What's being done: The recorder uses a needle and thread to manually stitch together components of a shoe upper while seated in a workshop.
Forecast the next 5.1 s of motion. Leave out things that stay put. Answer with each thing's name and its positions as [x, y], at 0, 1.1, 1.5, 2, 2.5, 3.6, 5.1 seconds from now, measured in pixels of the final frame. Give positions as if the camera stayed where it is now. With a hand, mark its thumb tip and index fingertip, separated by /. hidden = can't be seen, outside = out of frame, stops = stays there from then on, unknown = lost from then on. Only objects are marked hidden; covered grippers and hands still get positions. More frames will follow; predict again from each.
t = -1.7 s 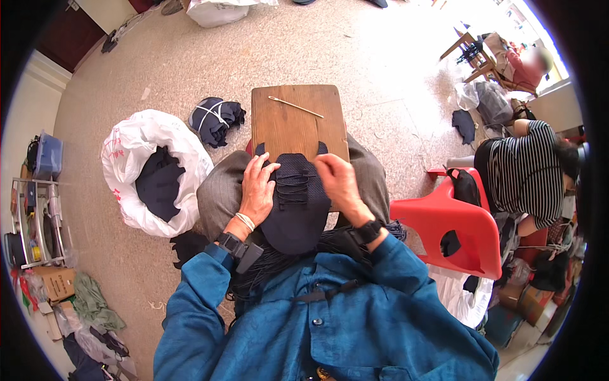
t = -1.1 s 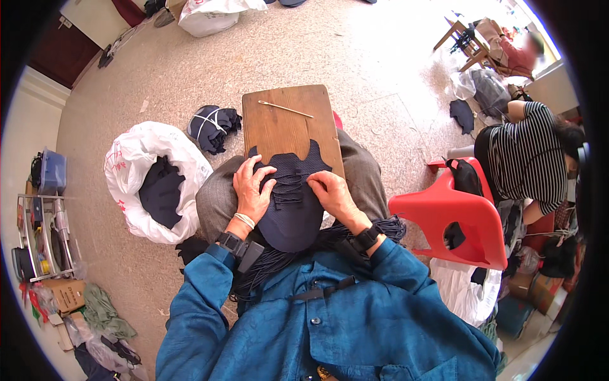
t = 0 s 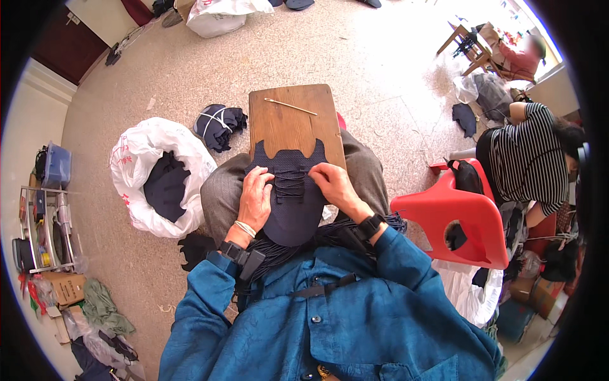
left hand: [275, 188]/[273, 179] [275, 198]/[277, 193] [274, 195]/[274, 186] [279, 199]/[295, 201] [276, 187]/[286, 188] [289, 169]/[285, 169] [291, 172]/[286, 171]
right hand: [312, 176]/[311, 176] [312, 186]/[311, 184] [323, 180]/[319, 181] [292, 225]/[282, 216] [313, 193]/[310, 190] [308, 171]/[312, 169] [318, 173]/[317, 166]

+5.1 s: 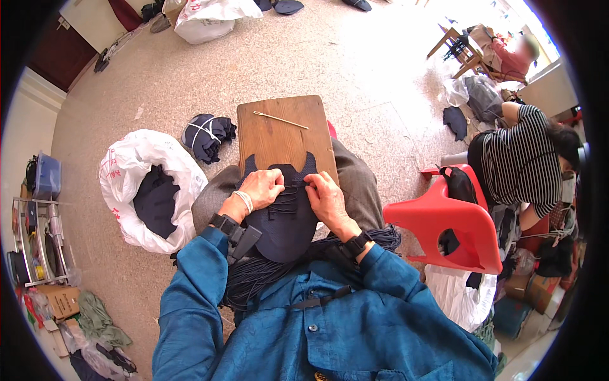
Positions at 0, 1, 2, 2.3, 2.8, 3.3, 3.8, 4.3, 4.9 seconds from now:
left hand: [282, 187]/[278, 186] [279, 187]/[275, 184] [276, 186]/[266, 187] [275, 187]/[266, 189] [271, 193]/[264, 191] [282, 201]/[269, 188] [275, 203]/[263, 195] [265, 198]/[255, 192] [260, 199]/[256, 188]
right hand: [310, 188]/[308, 180] [303, 187]/[305, 185] [301, 193]/[299, 189] [306, 196]/[303, 190] [304, 198]/[301, 193] [304, 194]/[303, 191] [301, 190]/[298, 181] [285, 184]/[290, 182] [261, 190]/[263, 187]

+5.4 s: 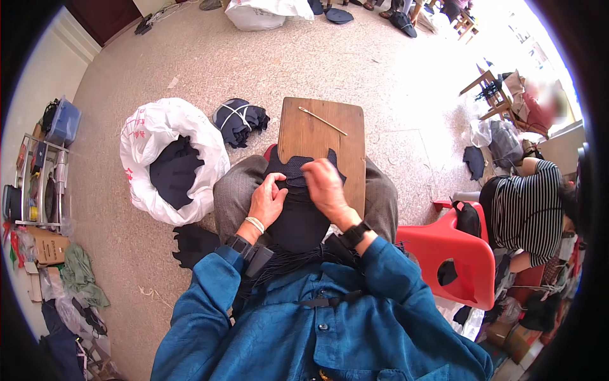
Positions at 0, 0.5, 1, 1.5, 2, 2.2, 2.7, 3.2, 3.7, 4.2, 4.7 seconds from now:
navy laced shoe upper: [300, 200] [301, 198] [299, 195] [302, 195] [303, 191] [307, 194] [213, 173] [154, 174] [251, 101] [268, 97] [149, 102]
bundle of dark laces: [314, 258] [314, 258] [314, 258] [314, 258] [314, 258] [314, 258] [317, 252] [337, 168] [307, 177] [302, 207] [302, 197]
left hand: [285, 190]/[283, 179] [285, 179]/[280, 179] [275, 177]/[268, 172] [297, 206]/[290, 184] [285, 198]/[273, 184] [271, 192]/[263, 192] [202, 180]/[220, 176] [133, 194]/[148, 176] [228, 100]/[245, 97] [251, 93]/[260, 98] [122, 102]/[138, 110]
right hand: [308, 172]/[307, 170] [329, 194]/[328, 184] [339, 189]/[342, 179] [322, 210]/[320, 210] [321, 200]/[316, 198] [327, 204]/[317, 201] [339, 265]/[340, 244] [361, 183]/[349, 158] [331, 195]/[327, 173] [333, 211]/[317, 197] [326, 208]/[316, 192]

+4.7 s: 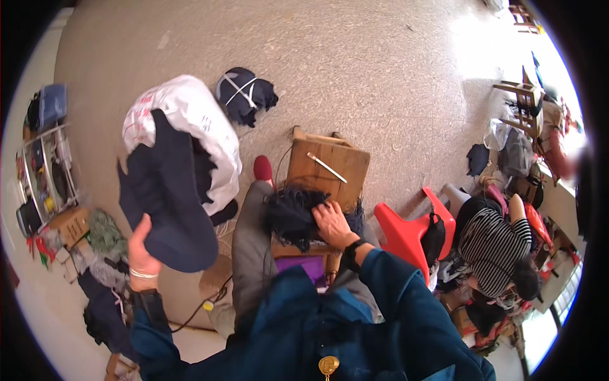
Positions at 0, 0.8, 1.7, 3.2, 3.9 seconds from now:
navy laced shoe upper: [167, 195] [171, 249] [187, 303] hidden hidden
left hand: [147, 217]/[160, 204] [155, 266]/[162, 254] [181, 312]/[186, 304] unknown
right hand: [320, 225]/[314, 210] [317, 231]/[320, 213] [454, 271]/[454, 272] [464, 51]/[446, 54] unknown

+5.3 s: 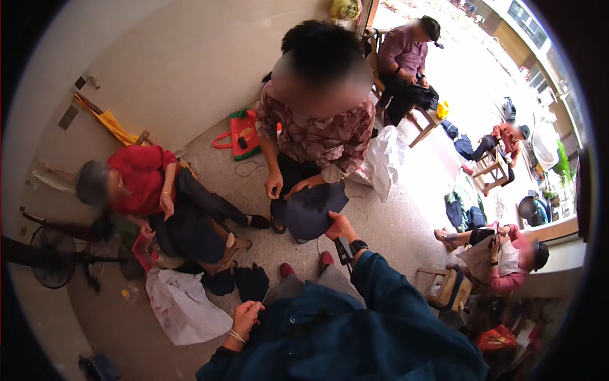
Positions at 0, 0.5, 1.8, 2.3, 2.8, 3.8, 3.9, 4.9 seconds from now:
navy laced shoe upper: [313, 210] [310, 198] [281, 212] [283, 221] [275, 220] [278, 222] [278, 222] [272, 225]
left hand: [259, 302]/[264, 308] [276, 297]/[280, 302] [275, 219]/[279, 215] [267, 233]/[269, 232] [278, 237]/[281, 235] [279, 236]/[276, 233] [279, 237]/[275, 233] [278, 243]/[275, 237]
right hand: [328, 208]/[316, 209] [325, 197]/[313, 200] [313, 191]/[295, 201] [304, 209]/[297, 211] [297, 206]/[293, 205] [313, 207]/[312, 203] [316, 207]/[314, 200] [295, 233]/[288, 221]

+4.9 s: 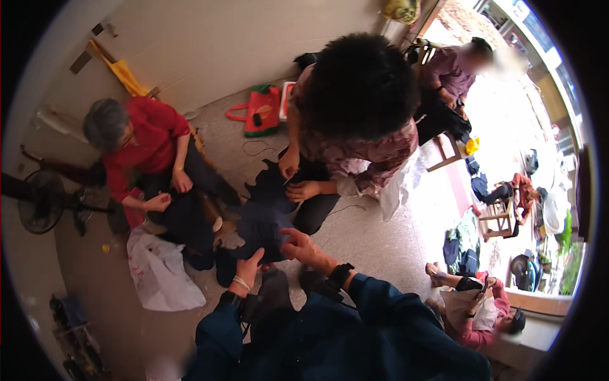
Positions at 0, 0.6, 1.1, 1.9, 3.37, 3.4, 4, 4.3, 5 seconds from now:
navy laced shoe upper: [263, 229] [270, 242] [275, 233] [278, 234] [261, 273] [260, 277] [214, 377] outside outside
left hand: [265, 249]/[263, 242] [269, 256]/[267, 249] [270, 253]/[269, 247] [275, 255]/[273, 249] [238, 289]/[241, 281] [237, 292]/[239, 283] outside/[190, 368] outside outside
right hand: [285, 245]/[281, 228] [292, 237]/[291, 232] [319, 193]/[309, 199] [308, 221]/[301, 224] [284, 265]/[272, 260] [284, 269]/[271, 262] [227, 375]/[212, 359] outside outside

